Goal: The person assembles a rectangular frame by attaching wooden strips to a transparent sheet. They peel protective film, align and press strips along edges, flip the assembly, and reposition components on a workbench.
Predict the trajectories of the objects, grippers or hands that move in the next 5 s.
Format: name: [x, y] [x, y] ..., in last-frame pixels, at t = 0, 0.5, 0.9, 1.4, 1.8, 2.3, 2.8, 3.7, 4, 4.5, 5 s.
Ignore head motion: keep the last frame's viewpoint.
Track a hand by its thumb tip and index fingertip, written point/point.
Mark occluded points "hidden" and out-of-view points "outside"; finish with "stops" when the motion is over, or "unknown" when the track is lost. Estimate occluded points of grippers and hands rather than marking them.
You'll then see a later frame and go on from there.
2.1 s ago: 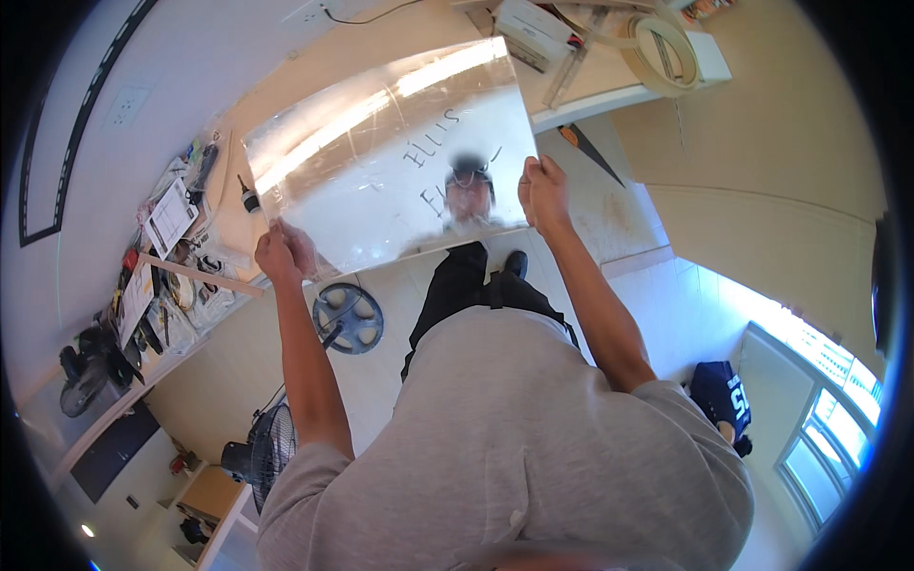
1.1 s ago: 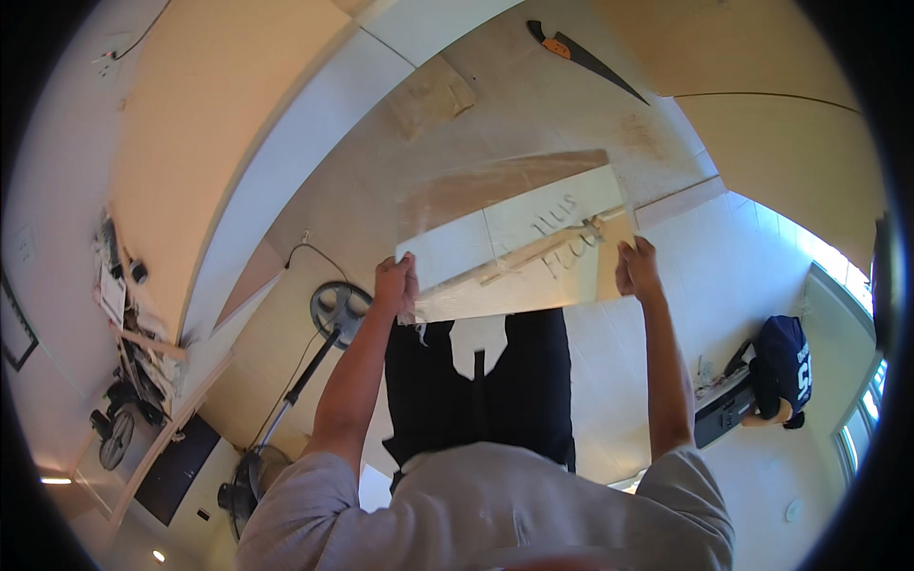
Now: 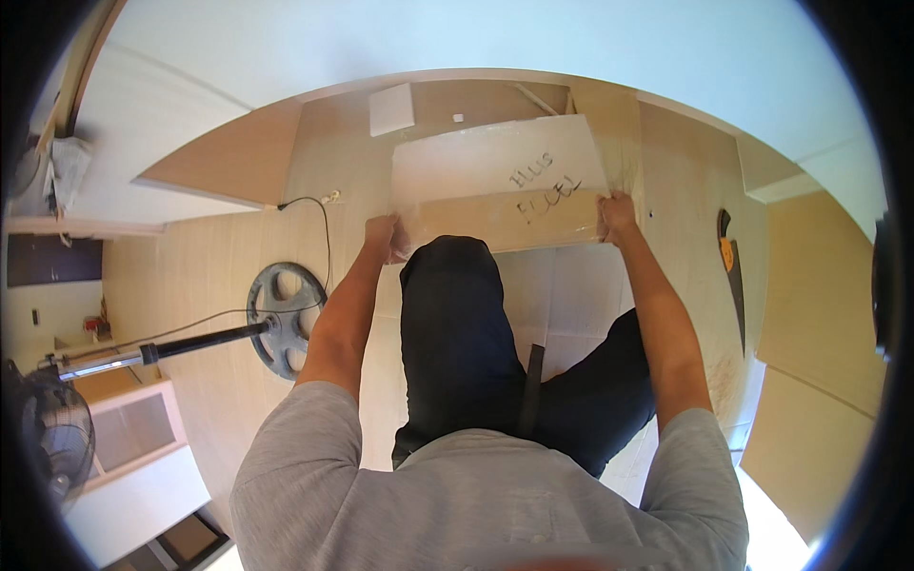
rectangular mirror sheet with handwriting: [500, 186] [461, 209] [452, 203] [506, 181] [541, 172] [545, 176] [548, 163] [546, 143] stops
left hand: [396, 211]/[396, 222] [368, 248]/[369, 258] [355, 233]/[357, 241] [408, 183]/[408, 191] [442, 154]/[443, 160] [449, 161]/[449, 163] [423, 150]/[448, 158] [516, 156]/[528, 164] [515, 158]/[521, 164] [515, 166]/[515, 175] [520, 197]/[509, 195]
right hand: [597, 197]/[598, 196] [549, 215]/[548, 214] [538, 222]/[540, 219] [591, 210]/[591, 211] [617, 220]/[619, 214] [625, 221]/[625, 220] [641, 207]/[642, 206] [651, 205]/[646, 201] [698, 248]/[698, 245] [688, 315]/[687, 313] [662, 311]/[660, 309]

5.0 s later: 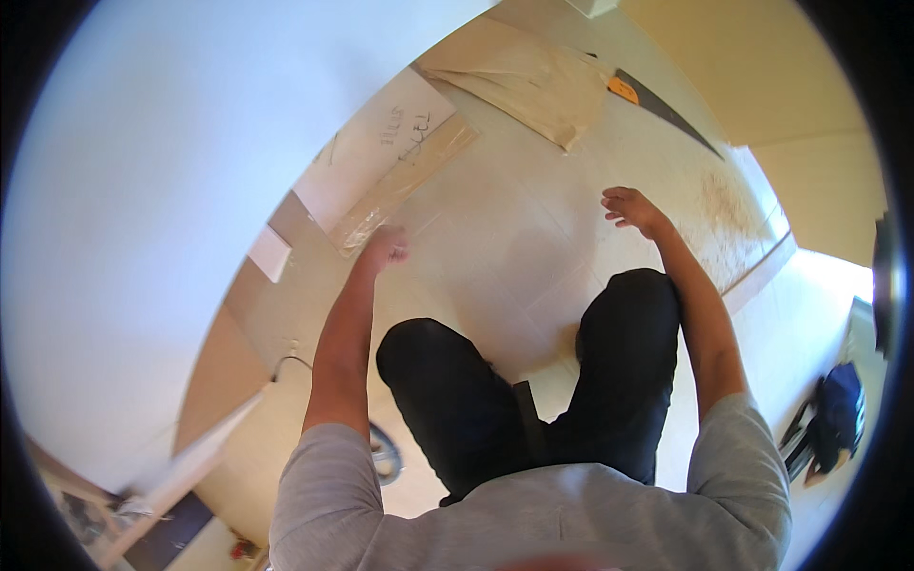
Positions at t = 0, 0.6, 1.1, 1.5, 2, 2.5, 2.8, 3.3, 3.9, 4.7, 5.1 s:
left hand: [406, 225]/[402, 226] [646, 391]/[629, 377] outside/[418, 553] [254, 560]/[272, 560] unknown
right hand: [603, 203]/[603, 198] [682, 336]/[674, 337] [773, 390]/[768, 383] unknown

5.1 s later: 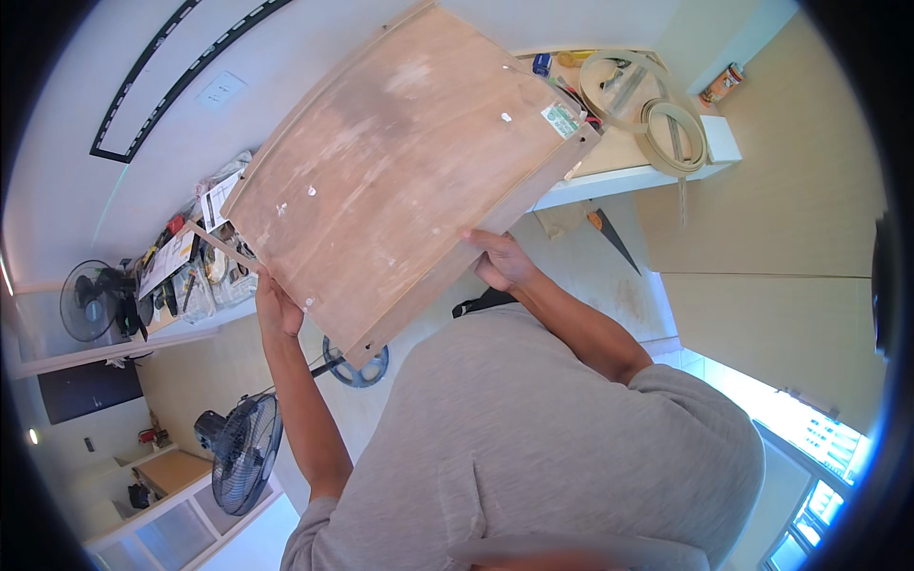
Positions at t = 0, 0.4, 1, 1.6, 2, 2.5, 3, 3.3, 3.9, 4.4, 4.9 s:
plywood panel with edge strips: [400, 183] [400, 190] [427, 210] [411, 198] [412, 184] [415, 179] stops
long steel ruler: [617, 103] [617, 103] [617, 103] [617, 103] [617, 103] [617, 103] [617, 103] [612, 115] [618, 130] [625, 114] [625, 114]
left hand: [262, 262]/[280, 247] [282, 249]/[291, 247] [320, 235]/[328, 249] [309, 212]/[311, 224] [313, 204]/[311, 207] [318, 209]/[305, 200] [303, 207]/[293, 203] [335, 208]/[339, 208] [440, 191]/[436, 180] [435, 204]/[434, 201] [422, 217]/[425, 212]
right hand: [464, 233]/[454, 208] [513, 205]/[487, 205] [524, 255]/[514, 253] [500, 242]/[492, 241] [496, 225]/[490, 225] [496, 232]/[492, 237] [639, 174]/[630, 174] [588, 164]/[594, 154] [585, 179]/[601, 162] [556, 154]/[565, 120] [561, 142]/[571, 118]

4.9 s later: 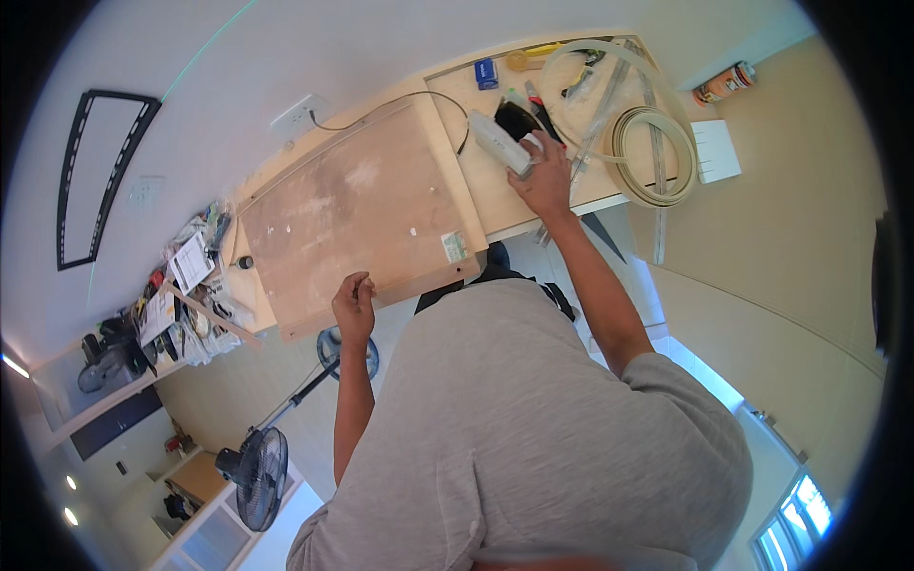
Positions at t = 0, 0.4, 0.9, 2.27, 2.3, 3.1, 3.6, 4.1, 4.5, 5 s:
plywood panel with edge strips: [357, 217] [357, 217] [355, 228] [364, 233] [363, 234] [371, 228] [376, 234] [376, 228] [353, 230] [353, 225]
left hand: [364, 282]/[367, 275] [372, 280]/[372, 275] [348, 302]/[343, 297] [292, 318]/[295, 316] [291, 317]/[293, 315] [351, 159]/[342, 140] [364, 141]/[359, 129] [327, 259]/[315, 243] [288, 318]/[278, 314] [292, 314]/[291, 313]
right hand: [512, 173]/[523, 142] [522, 164]/[542, 128] [478, 232]/[469, 207] [358, 143]/[346, 136] [359, 143]/[346, 136] [400, 119]/[394, 104] [412, 112]/[402, 103] [412, 111]/[402, 98] [386, 135]/[378, 118] [367, 282]/[357, 272]

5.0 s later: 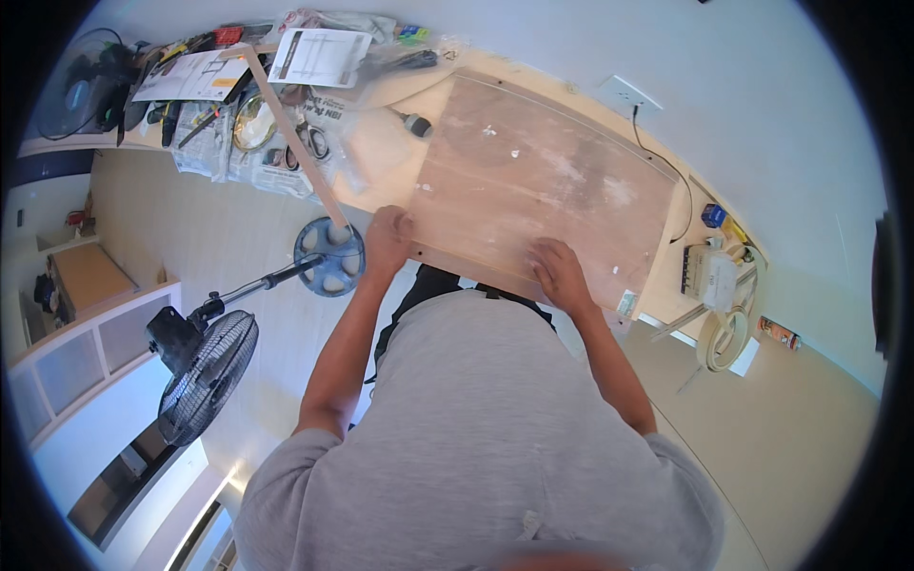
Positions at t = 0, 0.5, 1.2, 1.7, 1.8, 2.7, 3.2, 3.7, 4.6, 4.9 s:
left hand: [408, 219]/[403, 215] [401, 194]/[398, 191] [397, 206]/[395, 208] [401, 204]/[389, 211] [405, 202]/[390, 210] [418, 191]/[410, 179] [420, 190]/[411, 178] [422, 189]/[411, 176] [369, 82]/[375, 81] [366, 44]/[379, 36]
right hand: [538, 267]/[534, 250] [542, 270]/[545, 256] [523, 270]/[520, 262] [534, 277]/[534, 268] [530, 270]/[532, 261] [522, 261]/[523, 254] [500, 216]/[502, 208] [523, 289]/[519, 283] [529, 287]/[528, 283] [533, 295]/[531, 290]

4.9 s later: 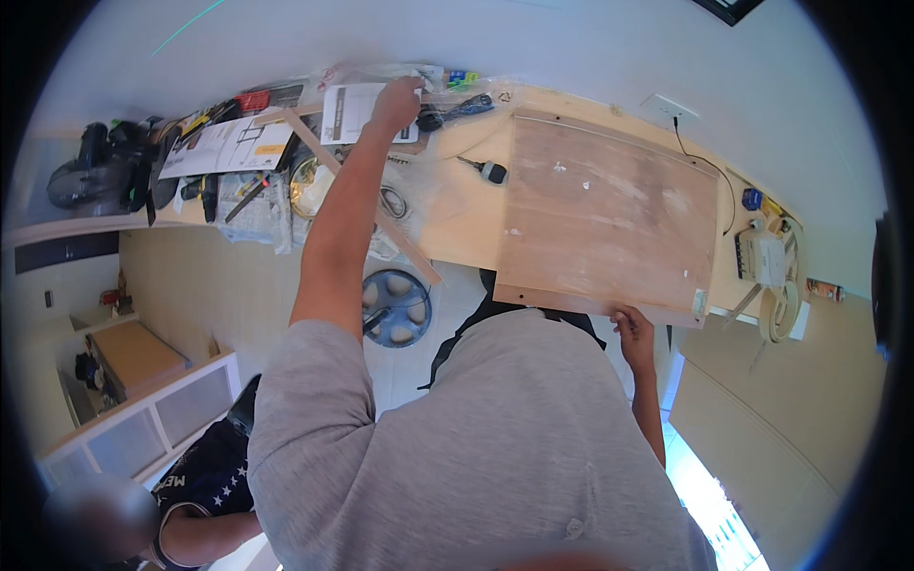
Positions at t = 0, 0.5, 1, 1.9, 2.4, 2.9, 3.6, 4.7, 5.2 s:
short thin wooden strip: hidden hidden [447, 37] [737, 94] [524, 162] [508, 150] [513, 171] stops
left hand: [413, 95]/[422, 84] [425, 97]/[438, 88] [433, 47]/[442, 28] [697, 91]/[717, 59] [532, 178]/[522, 168] [515, 168]/[500, 158] [518, 209]/[502, 192] stops
right hand: [619, 313]/[616, 309] [619, 318]/[617, 313] [620, 305]/[617, 300] [619, 293]/[615, 288] [638, 263]/[631, 257] [546, 165]/[537, 146] [529, 167]/[520, 150] stops

